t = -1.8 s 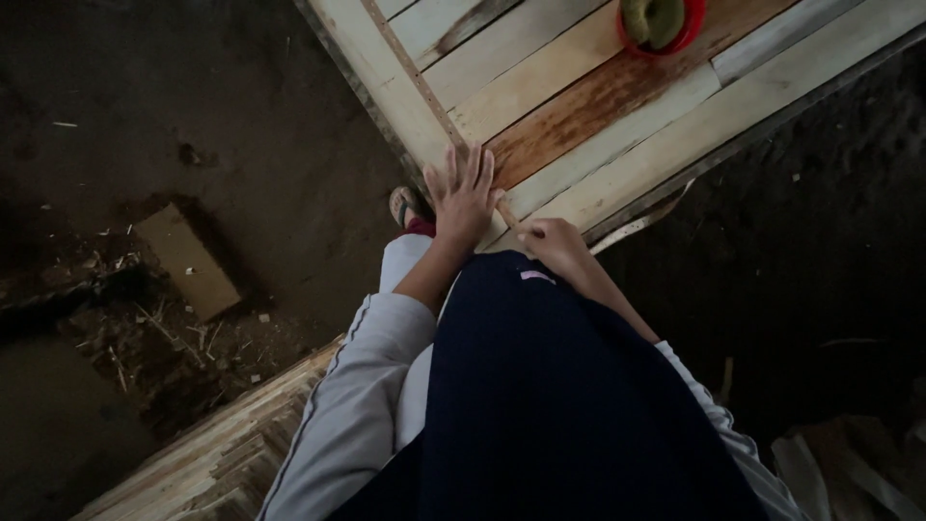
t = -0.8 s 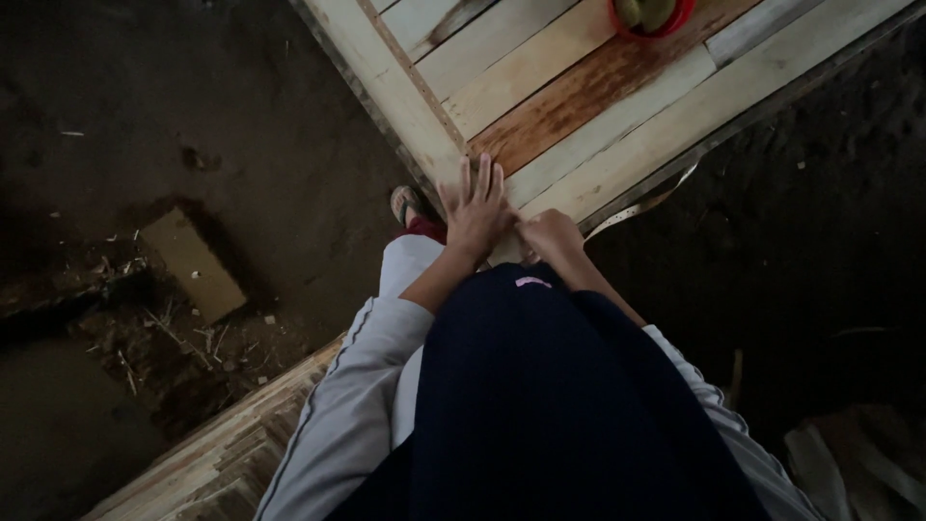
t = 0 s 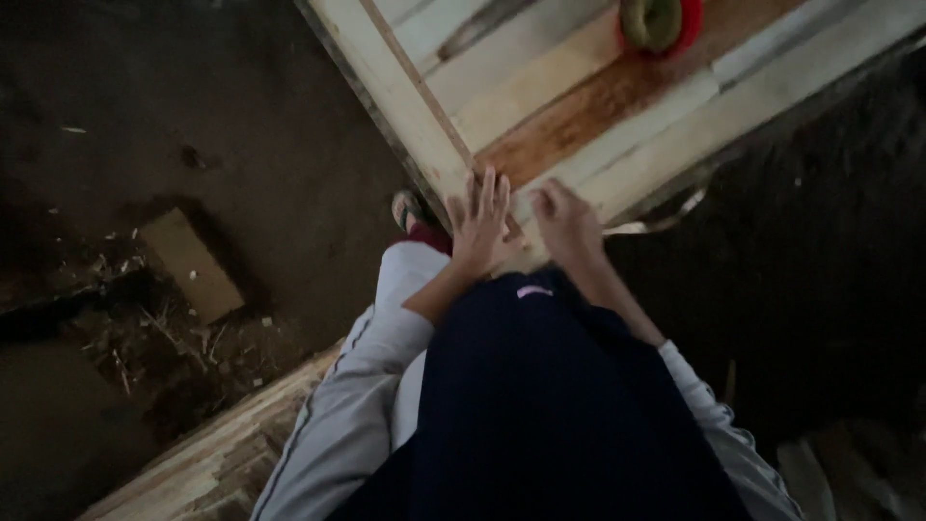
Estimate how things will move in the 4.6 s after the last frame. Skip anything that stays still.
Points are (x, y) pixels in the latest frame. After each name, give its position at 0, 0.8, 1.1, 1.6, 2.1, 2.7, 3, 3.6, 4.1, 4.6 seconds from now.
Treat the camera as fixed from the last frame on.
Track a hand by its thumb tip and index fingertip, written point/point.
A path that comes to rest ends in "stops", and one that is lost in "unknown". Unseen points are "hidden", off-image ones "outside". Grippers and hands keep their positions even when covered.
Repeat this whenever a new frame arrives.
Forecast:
brown perforated paper tape strip: (629, 227) (492, 6) outside outside outside outside outside (513, 1) (531, 24) (533, 45)
left hand: (533, 237)/(505, 179) (417, 59)/(389, 15) (404, 46)/(379, 1) (403, 46)/(376, 1) (400, 41)/outside (388, 77)/(374, 19) (409, 114)/(403, 70) (450, 174)/(451, 129) (471, 190)/(474, 159) (483, 173)/(473, 160)
right hand: (533, 199)/(538, 196) (388, 8)/outside outside outside outside (394, 49)/outside (415, 81)/(436, 32) (464, 148)/(476, 106) (485, 182)/(498, 145) (488, 190)/(508, 154)

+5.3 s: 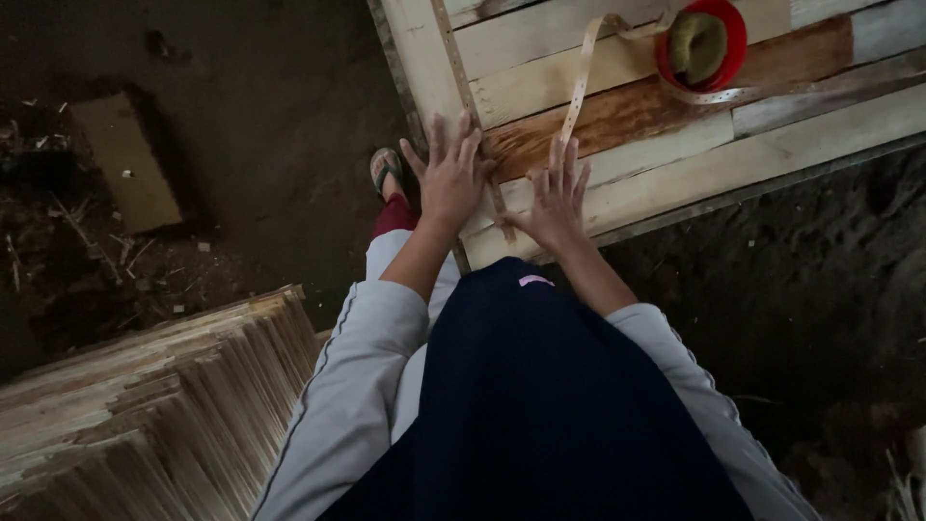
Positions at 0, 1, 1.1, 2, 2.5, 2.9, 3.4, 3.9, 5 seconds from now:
brown perforated paper tape strip: (583, 72) (545, 190) (538, 206) (645, 111) (693, 33) (663, 54) (595, 101) (475, 201) (555, 204)
left hand: (493, 157)/(478, 127) (539, 185)/(534, 127) (533, 184)/(528, 133) (594, 135)/(590, 155) (663, 51)/(664, 66) (670, 51)/(671, 70) (588, 135)/(592, 131) (476, 250)/(471, 222) (501, 261)/(487, 225)
right hand: (493, 214)/(527, 177) (547, 155)/(528, 145) (543, 157)/(527, 139) (713, 67)/(714, 54) (713, 40)/(736, 9) (642, 98)/(660, 43) (626, 79)/(606, 83) (496, 213)/(498, 222) (496, 236)/(502, 246)

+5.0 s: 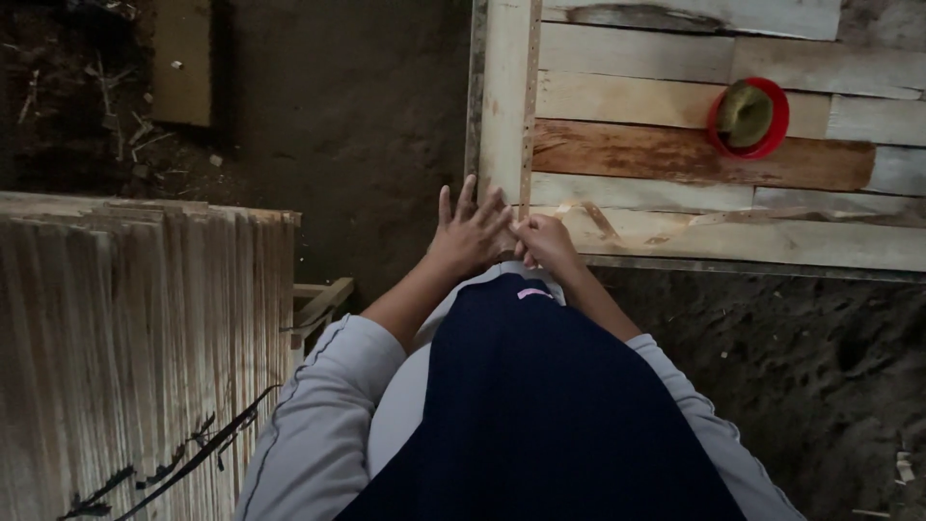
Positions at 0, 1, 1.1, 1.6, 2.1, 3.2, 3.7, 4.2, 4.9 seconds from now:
brown perforated paper tape strip: (579, 211) (534, 209) (532, 196) (519, 203) (503, 213) (513, 207) (587, 193) (597, 210) (599, 167)
left hand: (509, 248)/(510, 209) (517, 230)/(516, 201) (531, 208)/(522, 185) (511, 206)/(505, 209) (509, 251)/(510, 239) (507, 227)/(504, 199) (510, 229)/(505, 192) (521, 199)/(515, 176) (547, 167)/(541, 130)
right hand: (514, 222)/(515, 236) (548, 203)/(540, 196) (541, 205)/(531, 199) (528, 215)/(526, 205) (512, 210)/(514, 207) (507, 198)/(518, 197) (522, 176)/(528, 182) (569, 143)/(572, 154) (614, 106)/(588, 107)

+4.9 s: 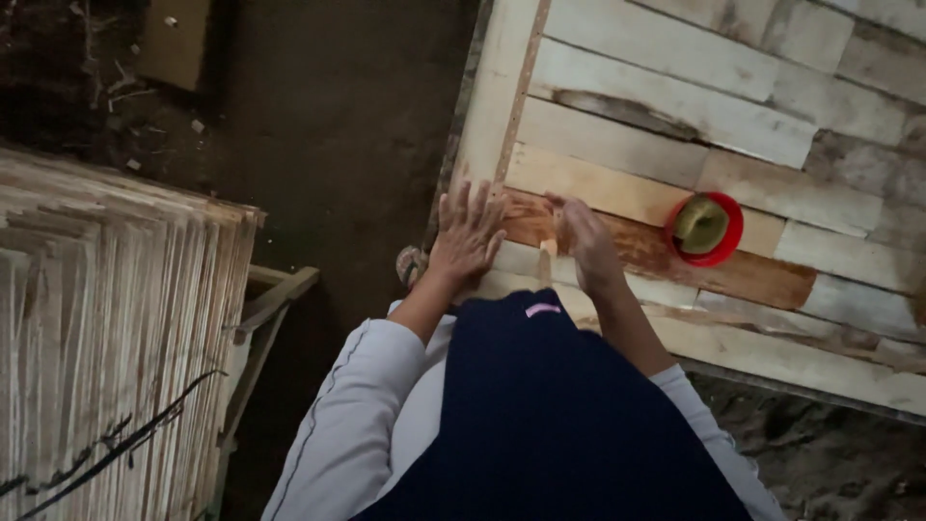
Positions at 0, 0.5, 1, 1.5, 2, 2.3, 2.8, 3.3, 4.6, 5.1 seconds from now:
brown perforated paper tape strip: (547, 253) (624, 223) (701, 233) (723, 213) (642, 183) (590, 129) (552, 27) outside outside outside
left hand: (507, 231)/(507, 195) (596, 249)/(588, 264) (660, 241)/(655, 251) (664, 215)/(656, 230) (659, 167)/(664, 179) (584, 151)/(594, 140) (519, 70)/(542, 49) outside outside outside
right hand: (570, 201)/(549, 192) (675, 205)/(660, 177) (773, 227)/(779, 224) (670, 237)/(694, 209) (686, 203)/(691, 190) (610, 75)/(608, 63) outside outside outside outside

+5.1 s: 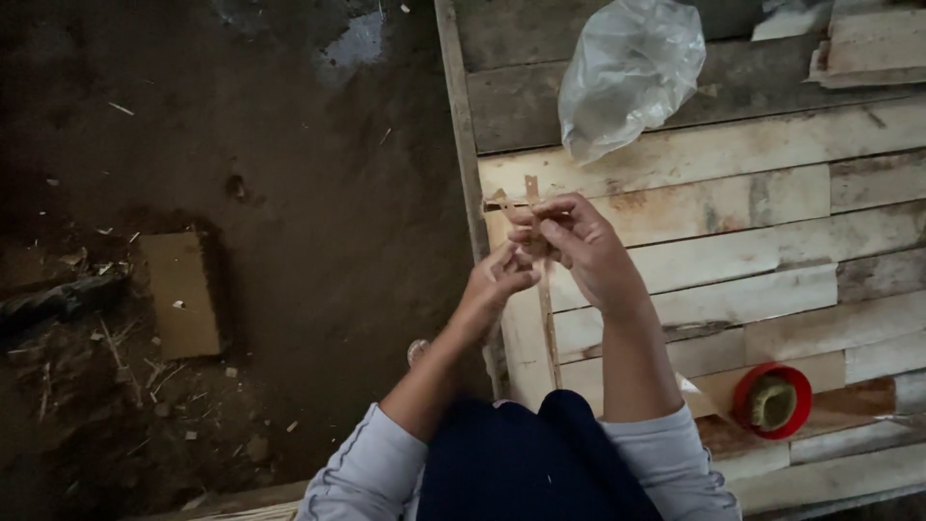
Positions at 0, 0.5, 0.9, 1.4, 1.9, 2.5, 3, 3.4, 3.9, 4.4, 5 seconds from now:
brown perforated paper tape strip: (532, 239) (513, 222) (499, 228) (502, 238) (500, 254) (539, 323) (519, 294) (515, 292) (505, 310) (642, 383) (766, 419)
left hand: (537, 275)/(528, 230) (508, 248)/(503, 241) (486, 257)/(487, 243) (489, 270)/(499, 246) (493, 267)/(495, 249) (521, 311)/(526, 278) (522, 325)/(518, 276) (518, 327)/(514, 275) (499, 336)/(492, 286) (597, 402)/(601, 387) (717, 444)/(703, 457)
right hand: (546, 220)/(536, 208) (524, 197)/(525, 187) (514, 192)/(519, 183) (513, 195)/(553, 178) (496, 212)/(543, 185) (485, 220)/(541, 177) (490, 121)/(508, 88) (504, 145)/(501, 113) (550, 272)/(537, 281) (702, 359)/(687, 356) outside

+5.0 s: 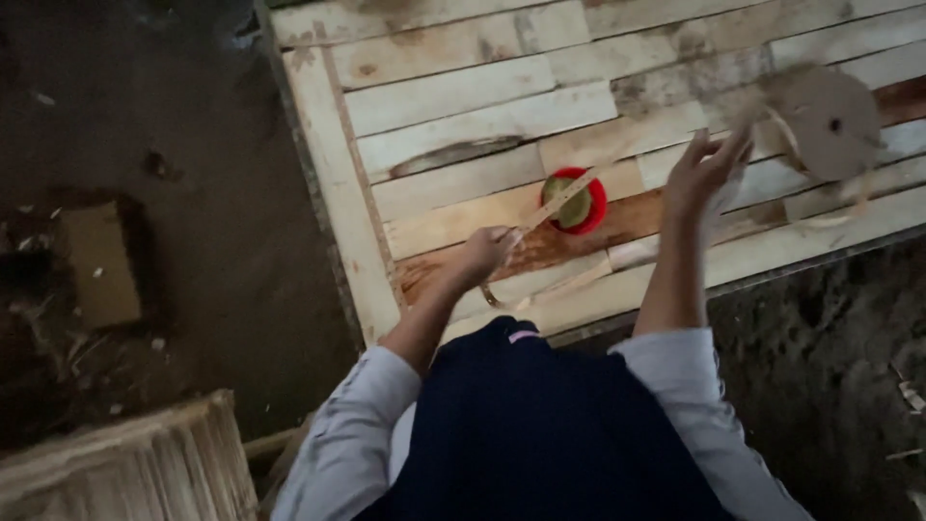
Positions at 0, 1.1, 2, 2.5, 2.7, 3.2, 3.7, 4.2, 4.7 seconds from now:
brown perforated paper tape strip: (557, 201) (575, 211) (634, 81) (627, 44) (601, 34) (596, 52) (593, 55) (603, 59) (604, 66)
left hand: (522, 235)/(520, 256) (598, 223)/(610, 248) (635, 130)/(643, 120) (609, 16)/(593, 18) (584, 2)/(567, 3) outside outside (593, 2)/outside (595, 31)/(595, 4)
right hand: (698, 134)/(743, 123) (561, 239)/(554, 195) (661, 69)/(650, 51) (657, 70)/(647, 72) (634, 81)/(624, 85) (619, 110)/(612, 116) (616, 105)/(608, 114) stops

